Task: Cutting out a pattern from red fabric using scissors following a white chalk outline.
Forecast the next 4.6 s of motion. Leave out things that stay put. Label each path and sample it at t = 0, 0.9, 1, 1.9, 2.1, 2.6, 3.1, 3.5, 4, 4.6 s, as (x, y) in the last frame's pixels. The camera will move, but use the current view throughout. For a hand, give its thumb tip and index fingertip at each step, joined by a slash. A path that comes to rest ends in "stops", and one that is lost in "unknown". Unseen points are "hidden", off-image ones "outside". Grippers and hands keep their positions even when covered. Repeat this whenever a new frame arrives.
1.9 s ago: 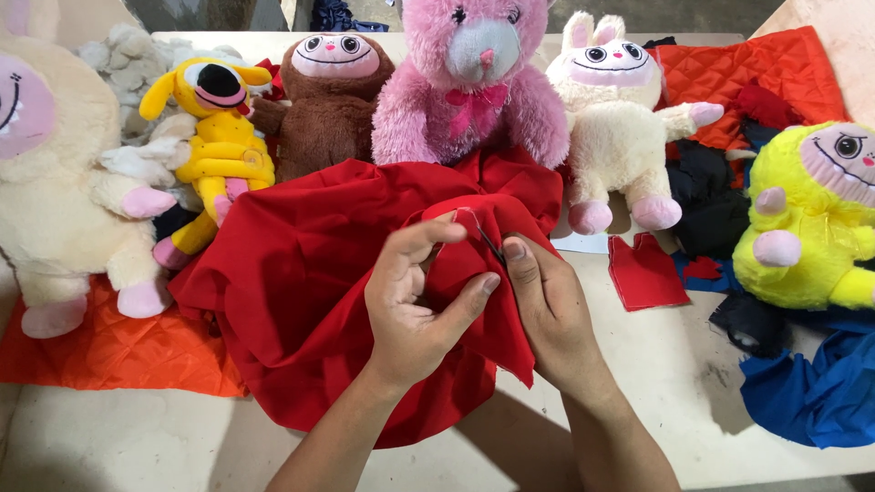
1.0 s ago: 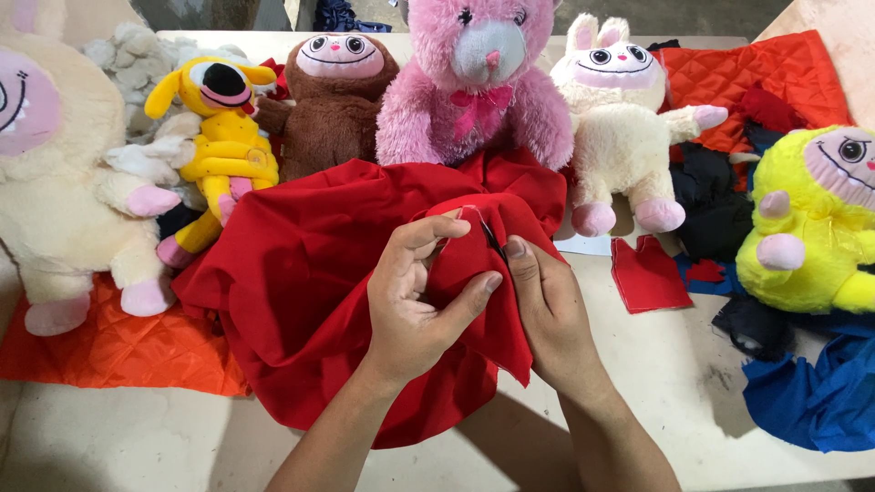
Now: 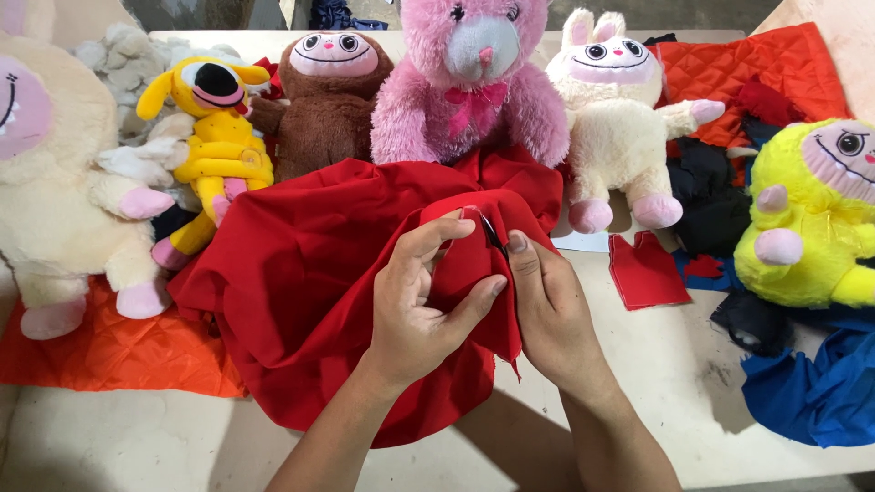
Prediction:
red and black thread snips: (495, 238) (578, 247) (565, 261) (505, 261) (507, 267) (486, 241) (496, 253) (494, 252) (485, 254) (485, 267)
small red fabric cutout: (463, 261) (465, 320) (462, 315) (464, 316) (458, 323) (459, 316) (472, 317) (473, 317) (448, 324) (432, 339)
left hand: (498, 281)/(464, 229) (481, 268)/(485, 258) (490, 272)/(496, 262) (497, 282)/(491, 233) (496, 282)/(482, 227) (488, 267)/(439, 179) (491, 269)/(437, 183) (490, 270)/(441, 184) (478, 281)/(448, 191) (477, 309)/(475, 213)
right hand: (515, 231)/(527, 288) (592, 257)/(556, 275) (579, 269)/(554, 295) (525, 266)/(534, 321) (521, 245)/(533, 308) (505, 231)/(490, 281) (516, 237)/(498, 290) (514, 236)/(500, 290) (508, 238)/(494, 293) (502, 252)/(513, 310)

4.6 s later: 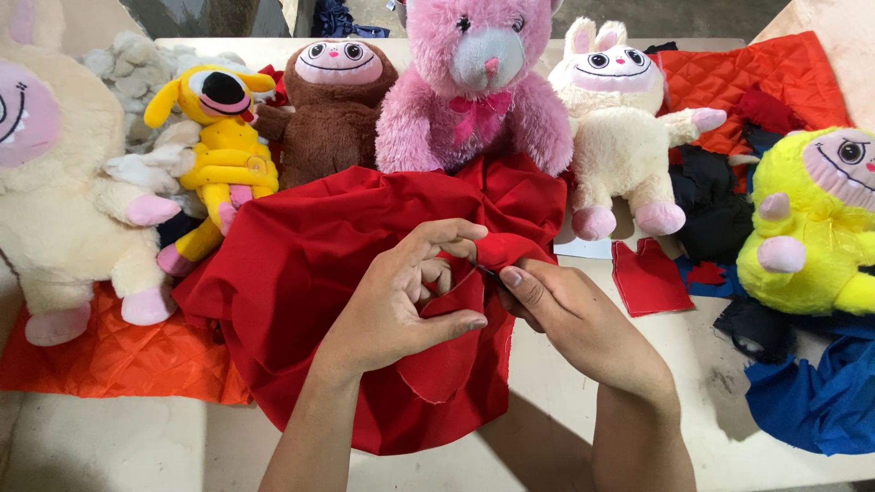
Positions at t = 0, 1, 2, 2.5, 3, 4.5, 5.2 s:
large red fabric: (331, 287) (343, 294) (366, 286) (368, 293) (369, 293) (356, 261) (375, 282)
red and black thread snips: (492, 275) (537, 229) (566, 217) (577, 213) (598, 202) (549, 249) (541, 249)
small red fabric cutout: (443, 347) (489, 262) (651, 277) (669, 288) stops
left hand: (485, 316)/(484, 222) (481, 249)/(457, 205) (491, 273)/(484, 272) (439, 264)/(448, 263) (474, 288)/(476, 261) (428, 313)/(438, 240) (465, 417)/(472, 368)
right hand: (509, 260)/(520, 317) (499, 257)/(498, 238) (634, 235)/(661, 237) (567, 222)/(556, 204) (596, 196)/(587, 197) (530, 246)/(549, 239) (533, 255)/(553, 240)

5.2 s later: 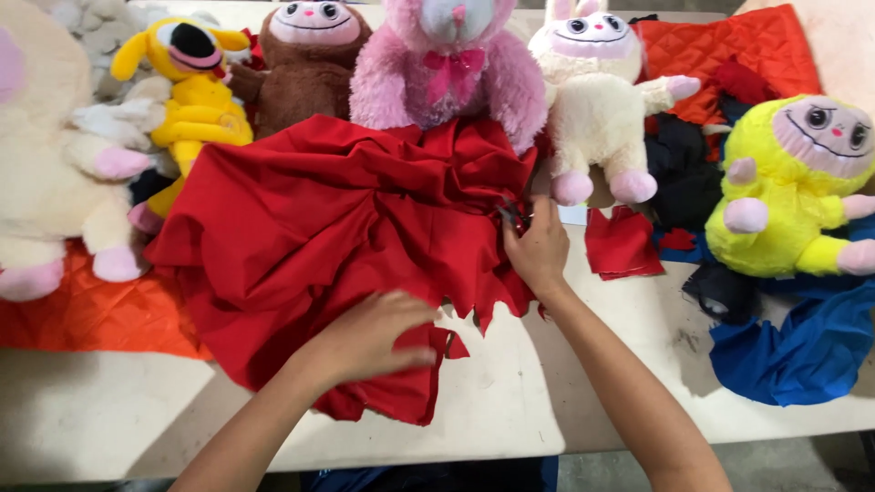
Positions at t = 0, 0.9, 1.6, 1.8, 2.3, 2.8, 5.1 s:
red and black thread snips: (514, 215) (547, 228) (551, 235) (579, 212) (548, 229) (549, 224) (538, 225)
left hand: (432, 369)/(441, 325) (430, 353)/(447, 256) (477, 283)/(482, 224) (468, 326)/(473, 231) (432, 319)/(425, 224) (438, 292)/(439, 233) unknown
right hand: (506, 221)/(525, 205) (525, 229)/(533, 223) (522, 258)/(533, 238) (542, 235)/(557, 210) (524, 237)/(532, 218) (526, 229)/(541, 212) (522, 225)/(536, 215)

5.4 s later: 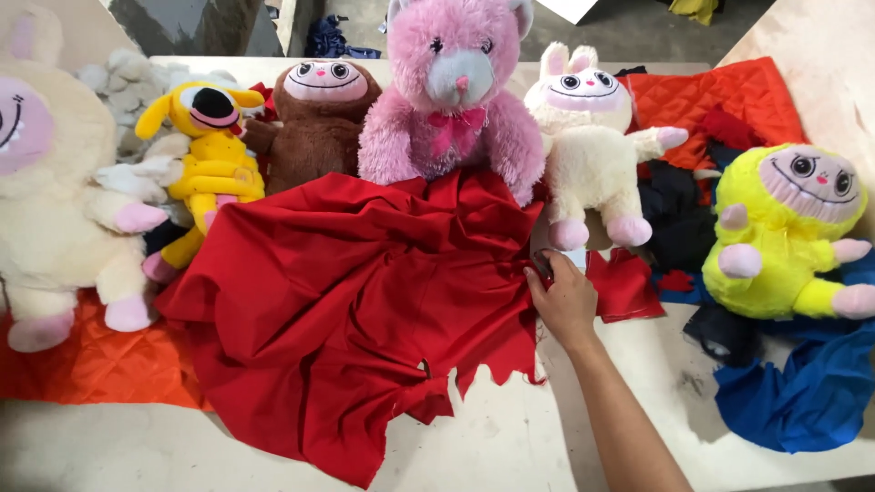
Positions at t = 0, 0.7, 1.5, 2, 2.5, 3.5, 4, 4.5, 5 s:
large red fabric: (355, 303) (353, 301) (352, 298) (353, 296) (356, 303) (350, 308) (356, 309) (347, 313) (335, 314)
red and black thread snips: (543, 268) (544, 265) (548, 266) (543, 275) (545, 279) (561, 278) (554, 304) (578, 299) (606, 311)
left hand: outside (488, 290)/(468, 241) (481, 266)/(469, 241) (497, 319)/(467, 261) (471, 359)/(442, 335) (477, 358)/(447, 277) (463, 421)/(421, 341) (418, 293)/(392, 282) (400, 235)/(393, 246)
right hand: (527, 269)/(542, 257) (518, 277)/(543, 249) (526, 271)/(546, 250) (509, 287)/(551, 279) (533, 285)/(547, 281) (534, 281)/(542, 279) (529, 321)/(565, 327) (555, 293)/(585, 291) (496, 308)/(511, 306)

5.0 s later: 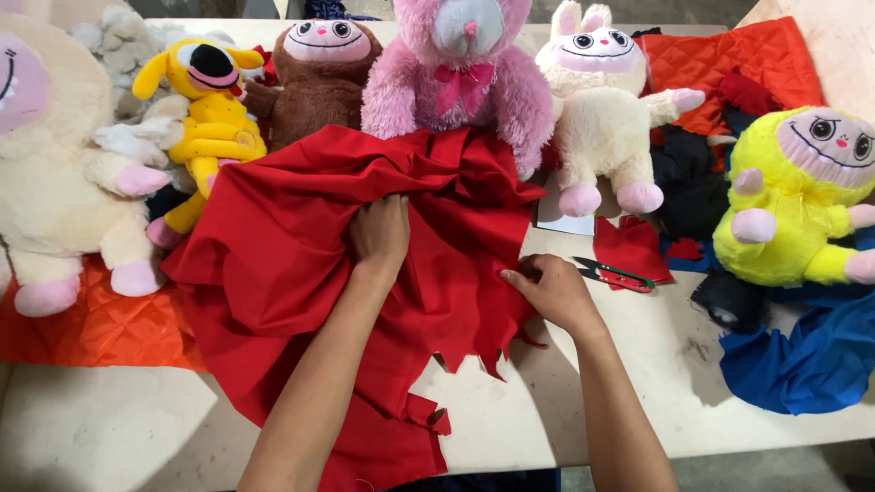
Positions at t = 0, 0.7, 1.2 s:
left hand: (406, 202)/(398, 214) (469, 398)/(466, 304) (489, 305)/(476, 254)
right hand: (503, 274)/(518, 273) (526, 299)/(548, 309) (506, 242)/(502, 220)

